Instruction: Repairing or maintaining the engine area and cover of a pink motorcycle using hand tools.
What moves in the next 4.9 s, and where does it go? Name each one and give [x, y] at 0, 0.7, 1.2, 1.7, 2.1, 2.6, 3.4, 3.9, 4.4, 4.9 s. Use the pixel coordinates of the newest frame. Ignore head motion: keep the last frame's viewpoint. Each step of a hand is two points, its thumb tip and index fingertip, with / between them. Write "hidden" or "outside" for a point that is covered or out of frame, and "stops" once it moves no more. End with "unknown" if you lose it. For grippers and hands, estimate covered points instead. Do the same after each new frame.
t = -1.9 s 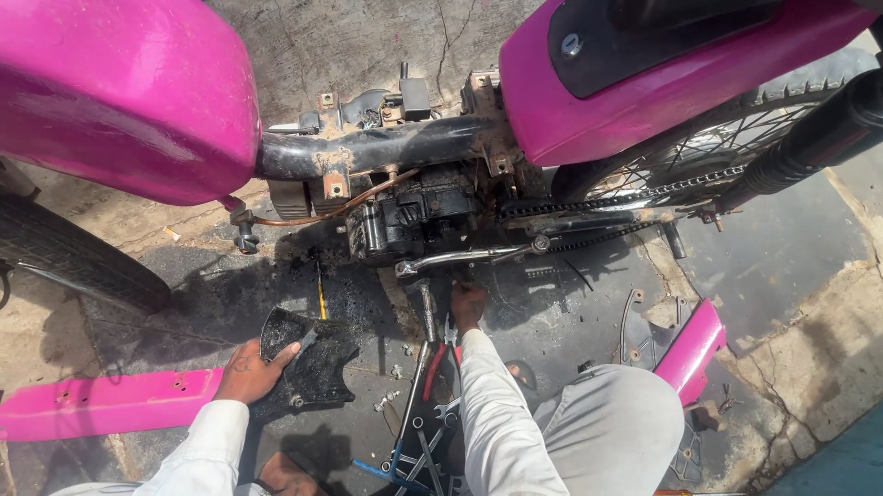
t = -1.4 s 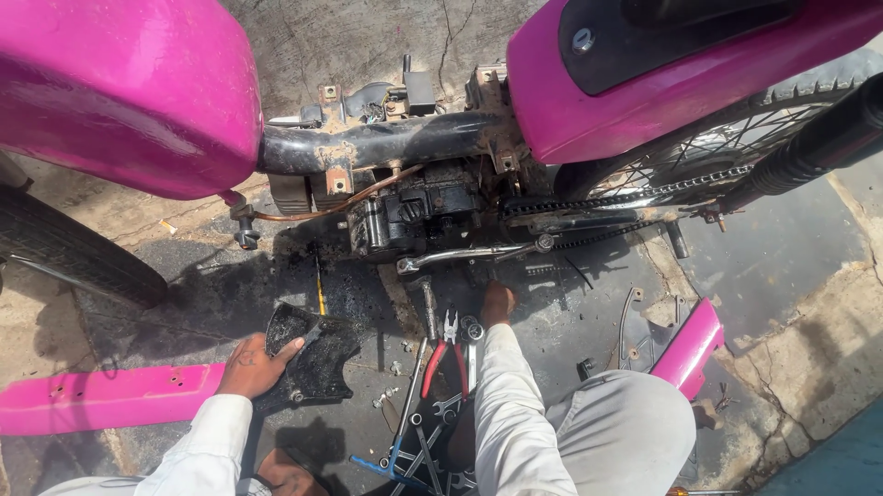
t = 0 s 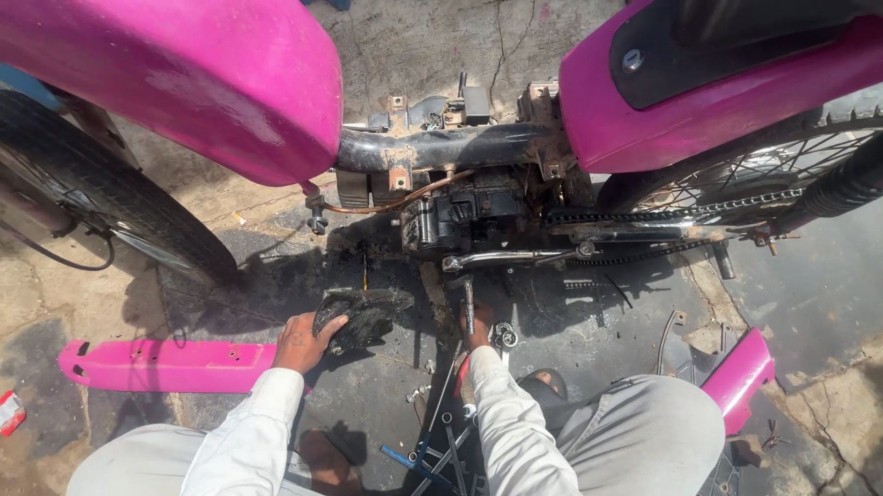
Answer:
greasy black engine cover: [362, 317] [361, 297] [379, 305] [376, 308] [366, 316] [375, 321] [373, 315] [371, 315] [365, 322] [348, 323]
small thin metal scraper: hidden [413, 300] [392, 311] [412, 298] [400, 301] [408, 305] [403, 305] [415, 299] stops
left hand: [345, 320]/[327, 321] [337, 307]/[318, 311] [361, 312]/[336, 318] [352, 311]/[320, 316] [346, 312]/[315, 318] [355, 326]/[323, 321] [342, 346]/[348, 319] [340, 346]/[345, 318] [326, 334]/[351, 319] [324, 333]/[348, 315]
right hand: [469, 295]/[471, 293] [417, 314]/[412, 314] [402, 325]/[400, 310] [417, 317]/[412, 298] [407, 325]/[401, 304] [412, 319]/[411, 304] [408, 315]/[411, 304] [419, 310]/[420, 299] [417, 319]/[419, 300] [424, 305]/[427, 298]

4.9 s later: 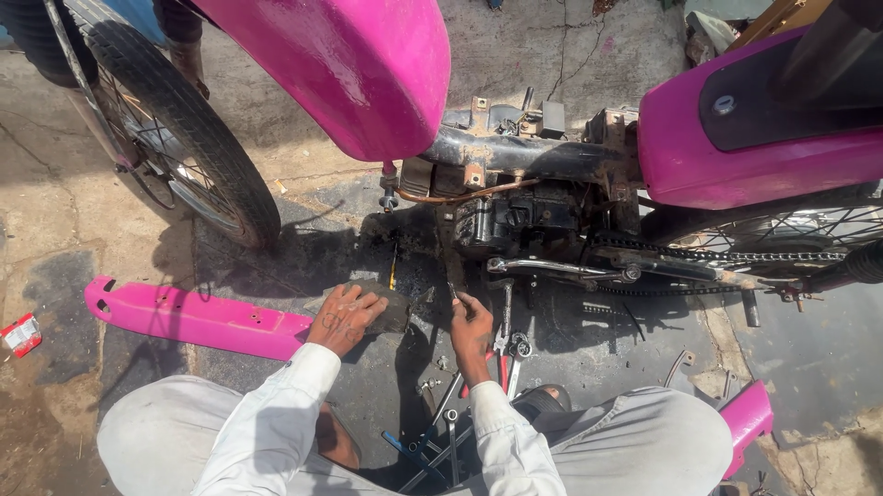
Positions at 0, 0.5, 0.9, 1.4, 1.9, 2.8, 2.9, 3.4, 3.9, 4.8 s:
greasy black engine cover: [381, 306] [382, 285] [398, 294] [406, 294] [408, 300] [408, 294] [409, 296] [412, 299] [411, 310] [409, 309]
small thin metal scraper: [453, 292] [411, 313] [414, 300] [408, 298] [418, 295] [410, 296] [429, 293] [425, 292] [449, 295] [469, 295]
left hand: [357, 312]/[382, 298] [362, 304]/[373, 280] [376, 319]/[389, 292] [379, 313]/[389, 295] [373, 323]/[390, 295] [392, 306]/[388, 298] [395, 306]/[388, 300] [397, 299]/[389, 300] [397, 305]/[361, 298] [391, 302]/[353, 293]
right hand: [456, 301]/[458, 295] [419, 314]/[411, 329] [404, 318]/[404, 319] [420, 313]/[418, 297] [422, 312]/[419, 296] [411, 318]/[411, 300] [427, 314]/[428, 294] [430, 311]/[432, 294] [449, 309]/[452, 295] [466, 306]/[470, 299]

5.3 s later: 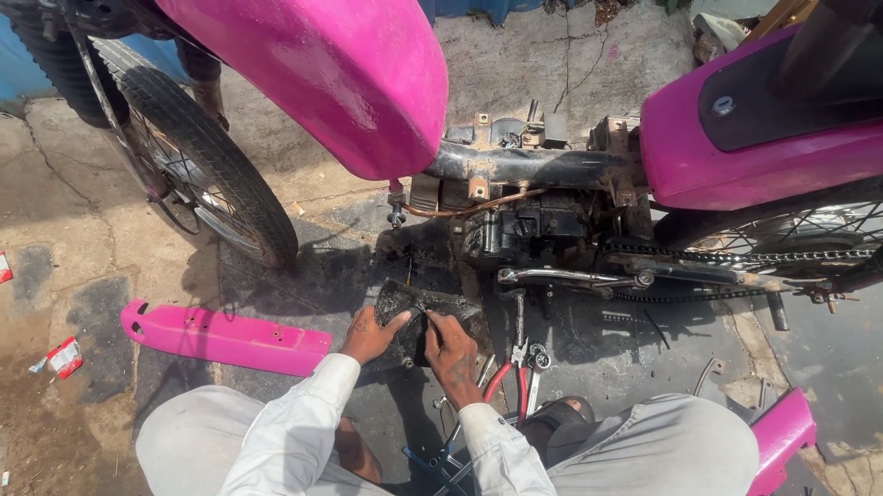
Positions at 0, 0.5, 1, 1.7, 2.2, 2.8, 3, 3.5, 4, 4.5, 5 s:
greasy black engine cover: [421, 317] [418, 318] [418, 318] [422, 316] [420, 315] [420, 319] [421, 316] [379, 290] [386, 288] [398, 289] [349, 233]
small thin metal scraper: [425, 311] [432, 307] [437, 303] [430, 310] [434, 313] [463, 303] [434, 302] [427, 330] [424, 337] [441, 342] [457, 343]
left hand: [407, 317]/[377, 311] [402, 313]/[369, 308] [403, 313]/[370, 307] [406, 315]/[380, 314] [410, 317]/[390, 324] [408, 314]/[380, 320] [408, 315]/[380, 317] [368, 317]/[381, 286] [385, 320]/[328, 288] [362, 283]/[390, 304] [373, 270]/[339, 241]
right hand: [428, 324]/[427, 311] [433, 317]/[435, 309] [449, 311]/[452, 303] [431, 320]/[435, 313] [437, 313]/[440, 313] [463, 312]/[465, 300] [447, 313]/[446, 301] [437, 311]/[422, 327] [424, 323]/[432, 343] [437, 329]/[436, 343] [454, 342]/[465, 343]

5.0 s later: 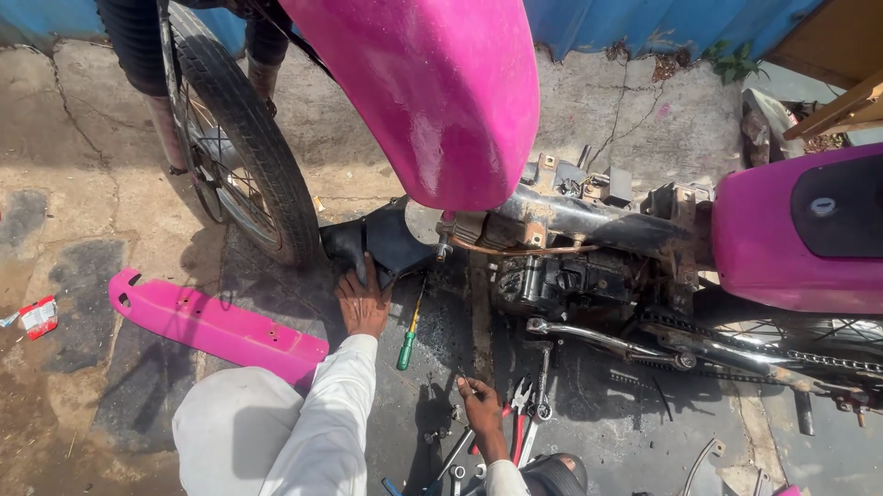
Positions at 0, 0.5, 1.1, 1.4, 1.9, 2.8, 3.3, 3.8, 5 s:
greasy black engine cover: [375, 247] [383, 266] [424, 332] [437, 330] [441, 342] [414, 309] [447, 318] [420, 318] [349, 343]
small thin metal scraper: [462, 379] [458, 367] [462, 338] [434, 341] [472, 337] [461, 353] [477, 393] hidden hidden
left hand: [391, 288]/[364, 253] [394, 288]/[375, 290] [390, 354]/[406, 353] [405, 348]/[418, 373] [407, 348]/[400, 385] [396, 318]/[395, 314] [434, 324]/[432, 324] [418, 315]/[413, 317] [320, 375]/[346, 378]
right hand: [461, 378]/[470, 380] [454, 374]/[463, 373] [470, 355]/[472, 339] [448, 359]/[448, 342] [471, 359]/[472, 340] [464, 372]/[466, 354] [474, 394]/[483, 384] outside outside

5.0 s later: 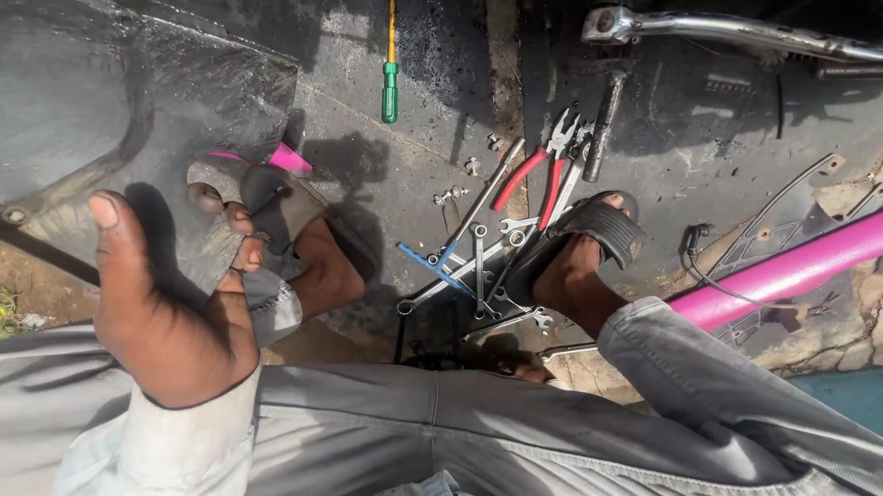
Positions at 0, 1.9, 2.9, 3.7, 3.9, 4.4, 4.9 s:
greasy black engine cover: [145, 131] hidden hidden [816, 125] [770, 112] [838, 115] [838, 115]
left hand: [83, 217]/[180, 205] [485, 127]/[467, 137] outside [756, 176]/[726, 172] [732, 147]/[705, 151] [744, 160]/[672, 132] [528, 96]/[506, 12]
right hand: outside [505, 44]/[490, 60] unknown

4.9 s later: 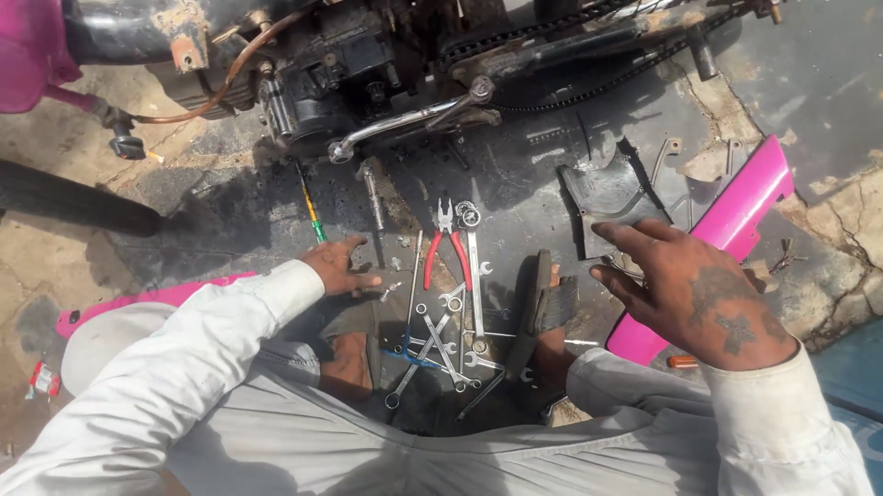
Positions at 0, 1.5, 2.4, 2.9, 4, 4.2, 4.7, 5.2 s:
green and yellow screwdriver: [312, 215] [435, 232] [463, 221] [426, 192] [418, 201] [453, 195] [375, 235] [502, 209]
left hand: [379, 284]/[360, 238] [470, 260]/[470, 262] [494, 294]/[495, 276] [445, 235]/[437, 231] [419, 219]/[404, 221] [417, 216]/[404, 218] [418, 214]/[393, 207] [426, 207]/[394, 199]
right hand: [596, 272]/[596, 217] [554, 285]/[554, 230] [482, 247]/[492, 236] [450, 224]/[461, 212] [440, 225]/[450, 214] [469, 222]/[478, 213] [419, 259]/[432, 237] [506, 237]/[539, 231]

